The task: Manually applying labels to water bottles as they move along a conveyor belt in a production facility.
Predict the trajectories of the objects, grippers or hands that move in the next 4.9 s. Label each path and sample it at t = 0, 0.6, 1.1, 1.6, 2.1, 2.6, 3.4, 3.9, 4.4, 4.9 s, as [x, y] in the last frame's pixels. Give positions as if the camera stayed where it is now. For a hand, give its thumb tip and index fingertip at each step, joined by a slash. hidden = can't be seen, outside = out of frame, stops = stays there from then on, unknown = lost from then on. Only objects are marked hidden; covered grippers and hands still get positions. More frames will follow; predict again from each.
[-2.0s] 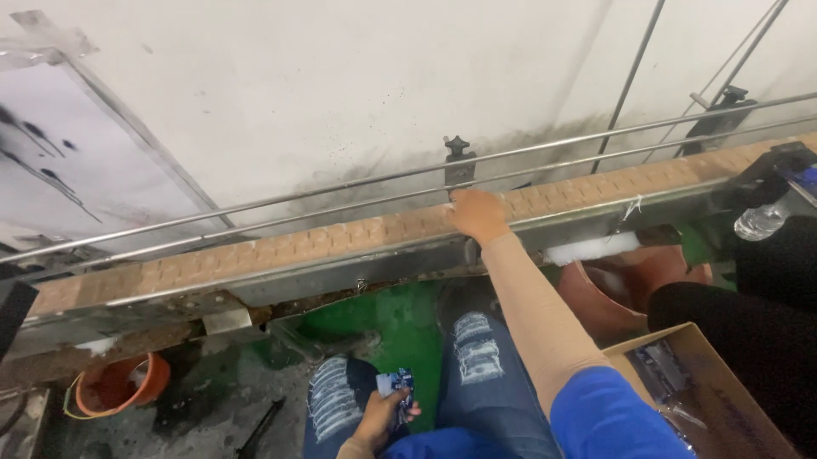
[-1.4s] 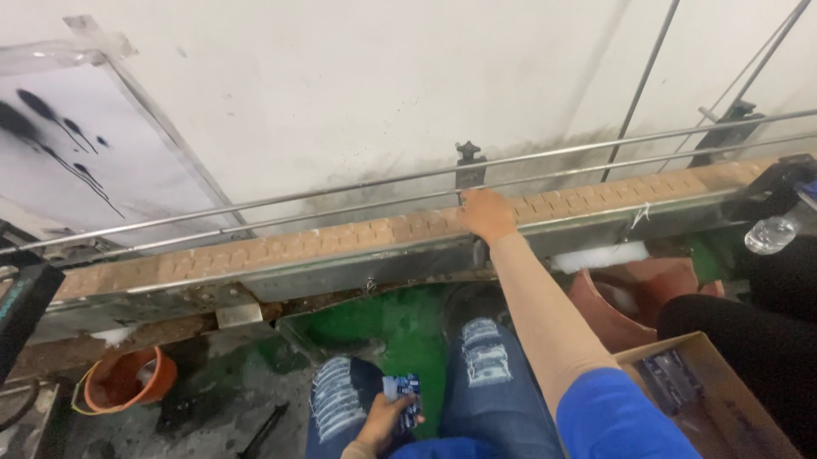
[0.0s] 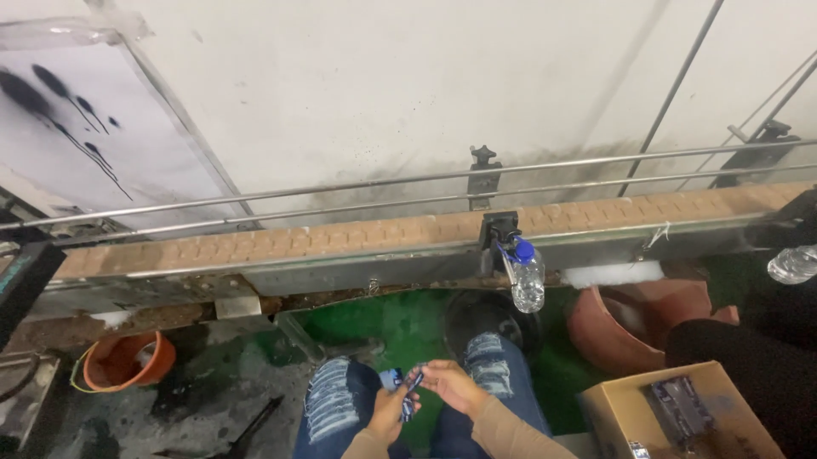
stack of blue labels: [400, 390] [401, 394] [405, 395] [405, 398] [406, 397] [406, 396] [411, 393] stops
blue sleeve label: [416, 376] [450, 342] [419, 352] [424, 353] [429, 354] [434, 355] [429, 357] [428, 359] [386, 282] [319, 203]
left hand: [411, 379]/[413, 382] [415, 378]/[414, 388] [409, 388]/[417, 393] [417, 391]/[421, 398] [419, 394]/[429, 389] [411, 391]/[419, 388] [424, 383]/[424, 388] [425, 389]/[424, 388] stops
right hand: [420, 370]/[416, 371] [452, 353]/[449, 333] [409, 389]/[422, 351] [403, 451]/[399, 372] [404, 432]/[402, 372] [444, 342]/[437, 341] [434, 348]/[431, 358] [433, 348]/[434, 360] [393, 291]/[400, 301] [327, 208]/[329, 209]

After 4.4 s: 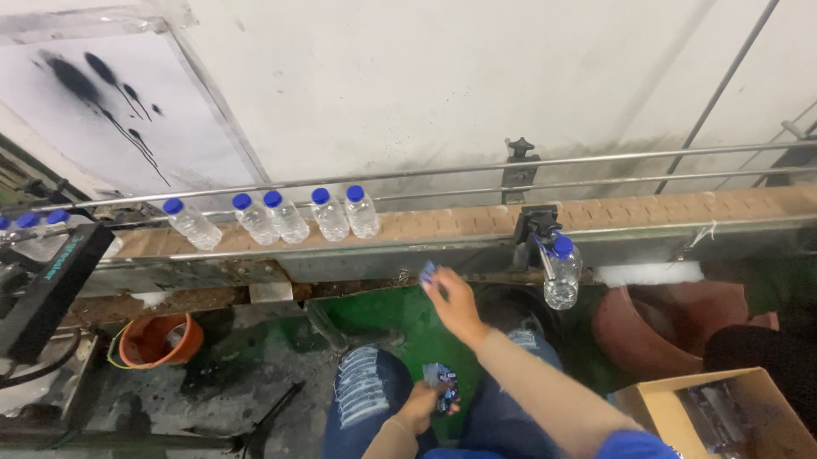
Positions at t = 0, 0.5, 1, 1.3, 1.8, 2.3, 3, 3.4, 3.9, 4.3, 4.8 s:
stack of blue labels: [442, 386] [441, 389] [441, 390] [438, 387] [434, 389] [423, 381] [431, 386] [429, 381] [410, 375] [407, 372] [424, 381]
blue sleeve label: [429, 274] [363, 192] [411, 214] [475, 211] [718, 197] stops
blue sleeve label: hidden hidden hidden hidden hidden [449, 372] [464, 196] [490, 199] [532, 204] [577, 209] [577, 209]
blue sleeve label: hidden hidden hidden hidden hidden hidden hidden hidden [414, 362] [404, 338] [427, 200]
left hand: [455, 383]/[453, 384] [456, 386]/[454, 387] [455, 386]/[454, 389] [451, 383]/[449, 384] [448, 383]/[448, 383] [432, 367]/[434, 370] [437, 381]/[445, 374] [444, 379]/[443, 376] [416, 360]/[422, 358] [409, 359]/[419, 360] [433, 378]/[439, 369]
right hand: [425, 284]/[432, 294] [362, 199]/[363, 200] [420, 229]/[412, 207] [415, 192]/[424, 150] [586, 299]/[597, 277] [440, 376]/[442, 371] [453, 211]/[448, 203] [461, 216]/[470, 170] [415, 371]/[418, 367] [409, 326]/[403, 328] [436, 206]/[430, 199]

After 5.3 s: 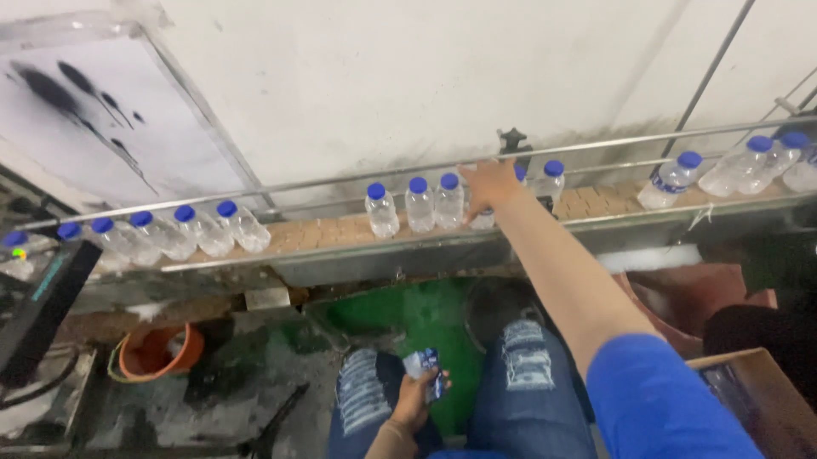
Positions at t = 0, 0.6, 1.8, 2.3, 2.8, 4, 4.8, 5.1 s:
stack of blue labels: [426, 372] [408, 371] [422, 371] [404, 372] [421, 376] [417, 374] [421, 371] [404, 371]
blue sleeve label: hidden [425, 350] hidden [613, 193] [613, 193] [613, 193] hidden hidden
blue sleeve label: hidden hidden hidden [409, 340] [389, 192] hidden [635, 194] [635, 194]
blue sleeve label: hidden hidden hidden hidden hidden [407, 225] [478, 212] [506, 207]
left hand: [438, 369]/[436, 364] [413, 355]/[422, 353] [432, 367]/[432, 363] [402, 357]/[413, 357] [428, 375]/[436, 360] [427, 359]/[425, 364] [434, 366]/[432, 364] [412, 359]/[415, 358]
right hand: [462, 227]/[455, 164] [420, 351]/[425, 356] [474, 193]/[481, 171] [402, 329]/[397, 333] [395, 201]/[385, 171] [397, 229]/[397, 222] [425, 220]/[425, 174] [408, 368]/[413, 361]

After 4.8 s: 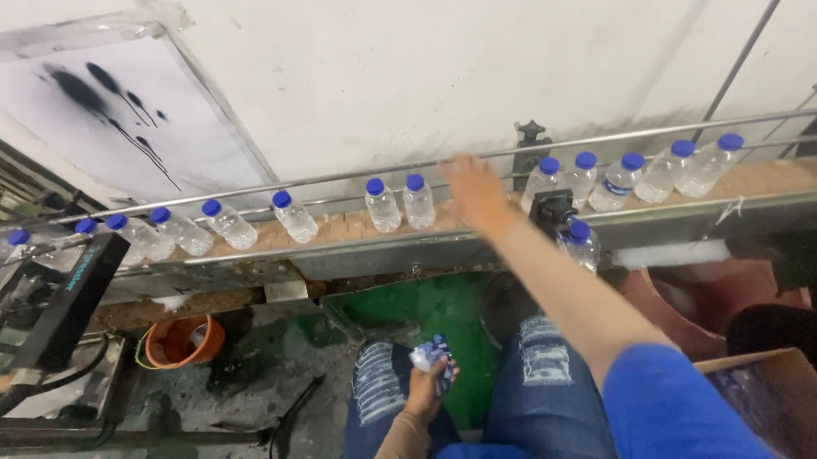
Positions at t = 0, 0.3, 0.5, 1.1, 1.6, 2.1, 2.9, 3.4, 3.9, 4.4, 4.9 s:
stack of blue labels: [435, 362] [418, 362] [414, 363] [420, 364] [421, 364] [429, 365] [424, 366] [434, 366] [423, 358] [419, 367] [429, 370]
blue sleeve label: [492, 203] [521, 198] [521, 198] [521, 198] [521, 198] [521, 198] [521, 198] hidden hidden hidden hidden
blue sleeve label: hidden [427, 344] [425, 318] [376, 177] [418, 191] [465, 210] [549, 202] [671, 189] stops
blue sleeve label: hidden hidden hidden hidden hidden hidden [394, 242] [415, 204] [547, 207] stops
blue sleeve label: hidden hidden hidden hidden hidden hidden hidden hidden hidden [421, 319] [396, 193]
left hand: [448, 357]/[446, 356] [426, 350]/[429, 349] [418, 348]/[422, 351] [427, 348]/[431, 355] [427, 349]/[429, 354] [438, 361]/[436, 349] [429, 350]/[439, 356] [439, 364]/[446, 352] [437, 355]/[433, 352] [420, 353]/[429, 353] [435, 365]/[441, 353]
right hand: [439, 212]/[439, 166] [423, 359]/[427, 352] [421, 320]/[415, 317] [385, 189]/[393, 180] [426, 194]/[420, 181] [449, 218]/[460, 170] [399, 245]/[398, 238] [425, 204]/[426, 201] [422, 269]/[421, 245] [417, 304]/[414, 312] [407, 187]/[396, 185]

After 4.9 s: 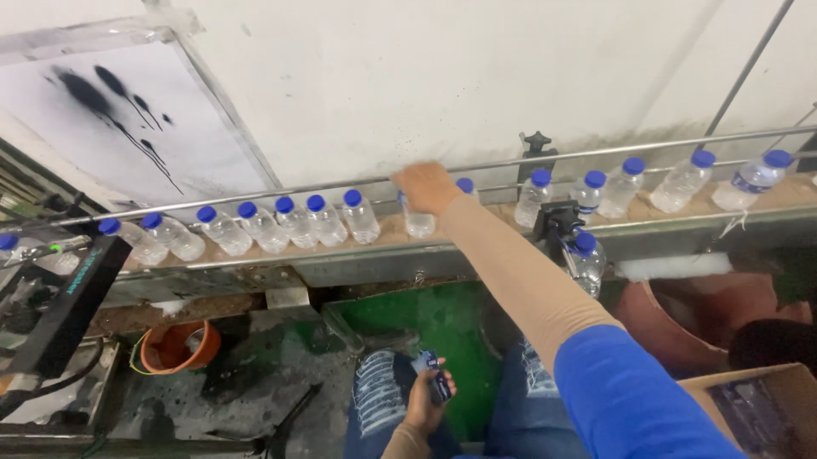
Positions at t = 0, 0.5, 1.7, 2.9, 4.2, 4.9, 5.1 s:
blue sleeve label: [405, 198] hidden hidden [688, 196] hidden hidden hidden
blue sleeve label: hidden hidden [449, 173] hidden [685, 187] hidden hidden
blue sleeve label: hidden hidden hidden hidden hidden [384, 256] [377, 196]
left hand: [437, 371]/[444, 359] [447, 364]/[447, 365] [444, 355]/[452, 358] [445, 360]/[440, 357] [454, 363]/[451, 360] [442, 355]/[445, 365] [445, 369]/[451, 356]
right hand: [413, 193]/[402, 190] [426, 219]/[421, 178] [437, 192]/[449, 199] [443, 341]/[445, 320] [499, 196]/[506, 172] [426, 247]/[431, 254] [422, 193]/[420, 196]

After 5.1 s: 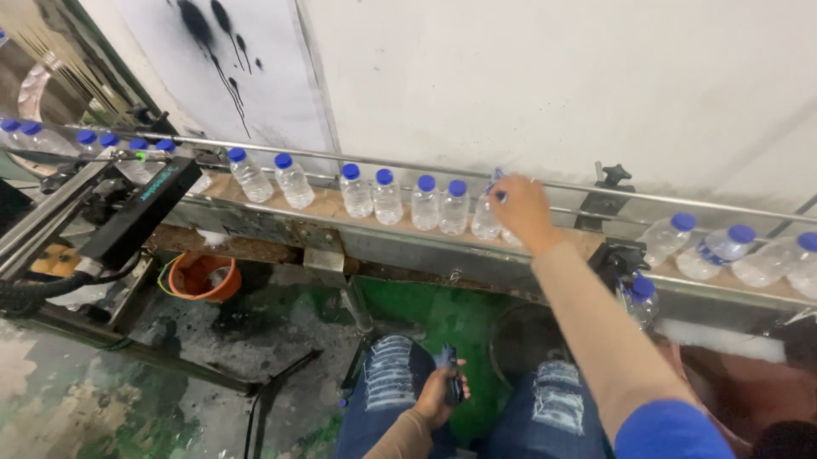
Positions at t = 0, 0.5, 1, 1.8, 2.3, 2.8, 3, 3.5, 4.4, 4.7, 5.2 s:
stack of blue labels: [451, 374] [454, 372] [435, 365] [452, 376] [442, 368] [441, 370] [446, 374] stops
blue sleeve label: [495, 185] [541, 229] [761, 252] [761, 252] [761, 252] [761, 252] [761, 252] hidden hidden hidden hidden
blue sleeve label: hidden hidden [462, 358] [576, 211] [645, 227] [768, 255] [768, 255] [768, 255] [768, 255] hidden hidden
blue sleeve label: hidden hidden hidden hidden hidden [520, 243] [527, 191] [563, 241] [683, 244] stops
blue sleeve label: hidden hidden hidden hidden hidden hidden hidden hidden [499, 210] [510, 207] [553, 235]
left hand: [455, 373]/[464, 362] [468, 374]/[466, 371] [446, 358]/[450, 359] [457, 368]/[467, 369] [459, 365]/[454, 359] [453, 359]/[454, 369] [458, 365]/[456, 373] [462, 375]/[465, 373] [453, 360]/[460, 373] [454, 374]/[463, 365] [467, 372]/[463, 372]
right hand: [489, 194]/[485, 198] [534, 238]/[523, 211] [453, 366]/[458, 376] [553, 229]/[546, 210] [470, 333]/[472, 297] [494, 234]/[489, 241] [504, 198]/[507, 192] [543, 249]/[541, 198] [487, 213]/[488, 212] [522, 214]/[508, 205] [530, 242]/[547, 177]

